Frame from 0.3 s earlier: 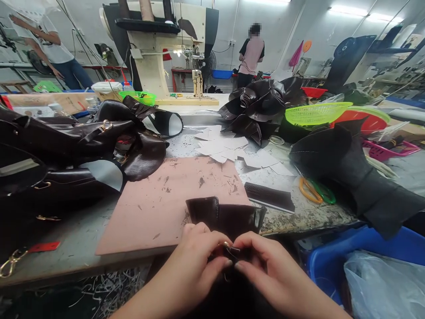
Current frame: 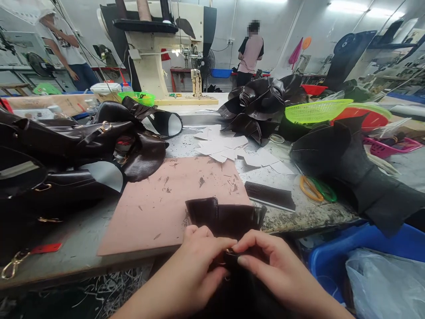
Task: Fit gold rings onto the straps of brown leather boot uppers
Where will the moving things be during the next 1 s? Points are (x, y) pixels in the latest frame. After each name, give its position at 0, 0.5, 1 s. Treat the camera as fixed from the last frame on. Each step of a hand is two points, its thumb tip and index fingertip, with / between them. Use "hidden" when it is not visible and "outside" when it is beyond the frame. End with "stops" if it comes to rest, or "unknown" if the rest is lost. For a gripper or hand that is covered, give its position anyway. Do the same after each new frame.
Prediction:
left hand: (218, 270)/(238, 252) (228, 264)/(231, 263) (219, 271)/(226, 271)
right hand: (238, 258)/(234, 256) (239, 252)/(239, 263) (243, 265)/(242, 272)

